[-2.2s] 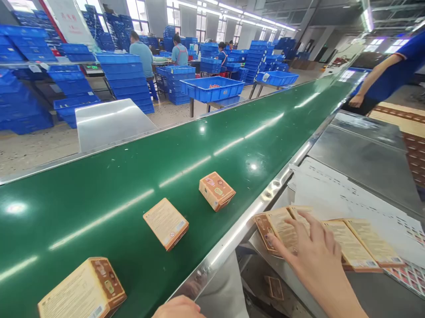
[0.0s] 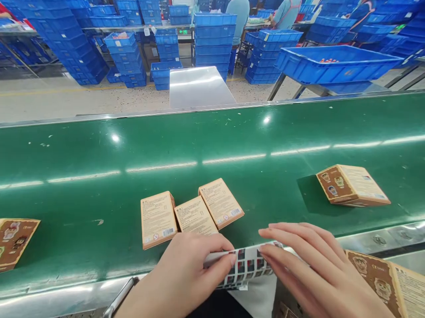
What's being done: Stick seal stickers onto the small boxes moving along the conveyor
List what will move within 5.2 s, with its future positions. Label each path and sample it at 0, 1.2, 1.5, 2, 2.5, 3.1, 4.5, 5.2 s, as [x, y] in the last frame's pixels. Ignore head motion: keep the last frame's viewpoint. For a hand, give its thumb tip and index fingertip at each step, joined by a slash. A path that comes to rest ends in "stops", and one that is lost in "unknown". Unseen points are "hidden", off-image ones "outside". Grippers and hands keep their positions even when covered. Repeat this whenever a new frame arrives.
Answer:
sheet of holographic seal stickers: [242, 266] [283, 262] [297, 258] [272, 272] [266, 289] [262, 289] [293, 270] [258, 286]
small brown and cream box: [220, 202] [253, 193] [393, 171] stops
small brown and cream box: [196, 218] [235, 213] [243, 209] [270, 213] [284, 212] [229, 211] [275, 201] [367, 184]
small brown and cream box: [158, 219] [158, 219] [158, 219] [158, 219] [158, 219] [195, 213] [239, 203] [266, 205]
left hand: [230, 254]/[233, 270] [269, 254]/[265, 255] [279, 253]/[278, 259] [270, 265]/[273, 279] [236, 292]/[241, 290] [234, 285]/[227, 285] [272, 267]/[267, 270] [267, 285]/[266, 285]
right hand: [277, 260]/[262, 259] [261, 185]/[263, 189] [284, 177]/[284, 177] [299, 266]/[278, 255] [303, 222]/[311, 201] [246, 209]/[250, 194] [284, 187]/[294, 179] [295, 271]/[269, 267]

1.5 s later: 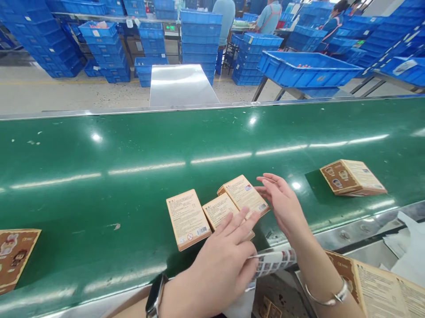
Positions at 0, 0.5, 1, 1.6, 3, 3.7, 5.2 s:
sheet of holographic seal stickers: [272, 261] [246, 282] [241, 299] [237, 298] [268, 274] [232, 297] [275, 277]
small brown and cream box: [222, 213] [246, 218] [262, 214] [206, 218] [251, 205] [331, 189] [331, 189]
small brown and cream box: [188, 218] [188, 218] [188, 218] [168, 222] [218, 207] [243, 209] [253, 210]
small brown and cream box: [17, 258] [17, 258] [17, 258] [17, 258] [17, 258] [17, 258] [219, 214]
left hand: [255, 257]/[255, 263] [245, 274]/[248, 288] [211, 304]/[217, 302] [210, 297]/[203, 297] [249, 272]/[245, 275] [242, 295]/[242, 294] [257, 275]/[252, 274]
right hand: [263, 178]/[263, 178] [272, 273]/[252, 264] [279, 224]/[287, 202] [225, 213]/[231, 197] [262, 189]/[272, 180] [268, 279]/[243, 277] [260, 203]/[261, 208]

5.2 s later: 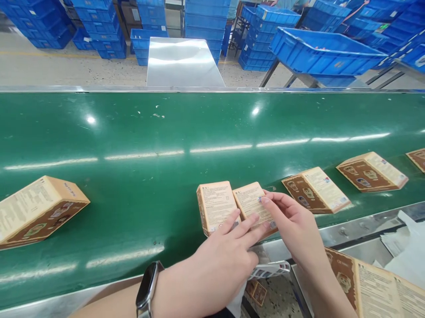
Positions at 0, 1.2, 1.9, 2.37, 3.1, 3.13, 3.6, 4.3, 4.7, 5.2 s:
sheet of holographic seal stickers: [269, 269] [197, 271] [214, 278] [220, 278] [210, 270] [211, 270] [219, 267] [214, 283] [207, 277] [214, 275]
small brown and cream box: [254, 205] outside stops
small brown and cream box: [216, 208] [184, 206] [184, 206] [184, 206] [250, 193] [251, 193] [261, 188] [365, 178] stops
small brown and cream box: [40, 210] [40, 210] [40, 210] [40, 210] [40, 210] [40, 210] [40, 210] [40, 210] [40, 210] [229, 184]
left hand: [251, 267]/[246, 266] [171, 268]/[175, 281] [206, 258]/[199, 278] [215, 250]/[207, 267] [228, 244]/[226, 241] [228, 244]/[227, 240] [241, 239]/[241, 235] [246, 270]/[239, 263] [233, 258]/[227, 254] [230, 272]/[221, 269]
right hand: [261, 197]/[260, 201] [227, 235]/[215, 211] [234, 258]/[228, 263] [239, 255]/[225, 251] [261, 181]/[258, 183] [262, 181]/[259, 183] [272, 179]/[273, 184] [258, 252]/[249, 244] [254, 247]/[236, 247] [237, 182]/[252, 151]

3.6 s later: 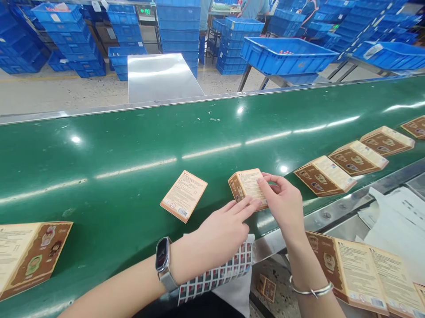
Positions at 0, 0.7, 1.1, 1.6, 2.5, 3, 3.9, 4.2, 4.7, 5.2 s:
sheet of holographic seal stickers: [222, 270] [217, 286] [210, 282] [217, 279] [220, 269] [235, 262] [203, 284] [204, 285] [210, 276] [216, 272]
small brown and cream box: [248, 188] [377, 147] stops
small brown and cream box: [184, 195] [184, 195] [184, 195] [221, 188] [236, 183] [250, 179] [347, 155] stops
small brown and cream box: [32, 258] [32, 258] [32, 258] [32, 258] [32, 258] [32, 258] [32, 258] [32, 258] [32, 258] [230, 185]
left hand: [240, 239]/[239, 235] [245, 268]/[238, 262] [233, 258]/[226, 257] [231, 273]/[223, 272] [238, 239]/[231, 242] [256, 232]/[247, 232] [211, 248]/[209, 260] [212, 246]/[207, 263] [215, 227]/[211, 241] [235, 234]/[232, 236]
right hand: [258, 177]/[261, 181] [252, 249]/[243, 243] [248, 245]/[232, 248] [227, 186]/[237, 154] [246, 173]/[246, 176] [273, 166]/[278, 161] [231, 237]/[220, 228] [229, 245]/[223, 247] [246, 224]/[240, 227] [243, 175]/[245, 175]

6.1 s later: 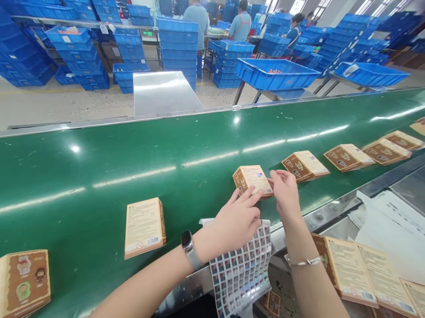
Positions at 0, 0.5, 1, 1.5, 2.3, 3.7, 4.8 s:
sheet of holographic seal stickers: [240, 269] [109, 272] [186, 284] [200, 279] [206, 279] [234, 283] [249, 290]
small brown and cream box: [252, 181] [346, 160] stops
small brown and cream box: [145, 227] [145, 227] [145, 227] [145, 227] [145, 227] [251, 184] [330, 167]
left hand: [261, 222]/[257, 231] [166, 217]/[178, 233] [211, 236]/[203, 248] [218, 247]/[208, 254] [220, 242]/[217, 255] [259, 229]/[252, 218] [247, 263]/[241, 274]
right hand: [270, 168]/[276, 172] [245, 211]/[233, 215] [237, 214]/[226, 217] [225, 243]/[217, 236] [244, 237]/[240, 242] [257, 175]/[257, 177] [265, 267]/[256, 259]

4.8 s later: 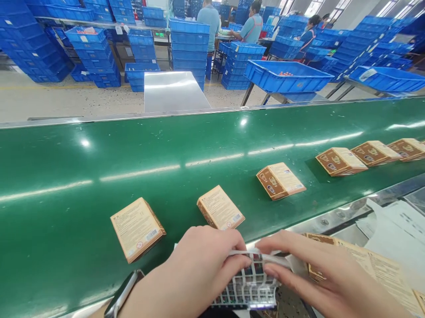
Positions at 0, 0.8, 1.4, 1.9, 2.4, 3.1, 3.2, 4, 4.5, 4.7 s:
sheet of holographic seal stickers: [247, 283] [240, 268] [245, 276] [296, 251] [237, 288] [238, 282] [237, 277] [243, 270] [244, 253] [225, 279]
small brown and cream box: [220, 208] [243, 203] [255, 199] [317, 184] stops
small brown and cream box: [137, 229] [137, 229] [137, 229] [137, 229] [137, 229] [137, 229] [244, 197] [259, 191] [274, 191] [274, 191]
left hand: [246, 258]/[240, 268] [241, 249]/[237, 246] [251, 247]/[250, 243] [285, 245]/[275, 245] [245, 259]/[235, 270] [240, 232]/[237, 241] [246, 235]/[243, 240] [256, 224]/[252, 230] [250, 230]/[248, 236] [225, 257]/[216, 255]
right hand: [265, 262]/[255, 254] [246, 187]/[245, 191] [260, 186]/[260, 190] [285, 181]/[283, 179] [258, 249]/[253, 255] [264, 199]/[260, 204] [255, 182]/[252, 187] [263, 179]/[267, 181] [255, 225]/[255, 222] [231, 246]/[238, 255]

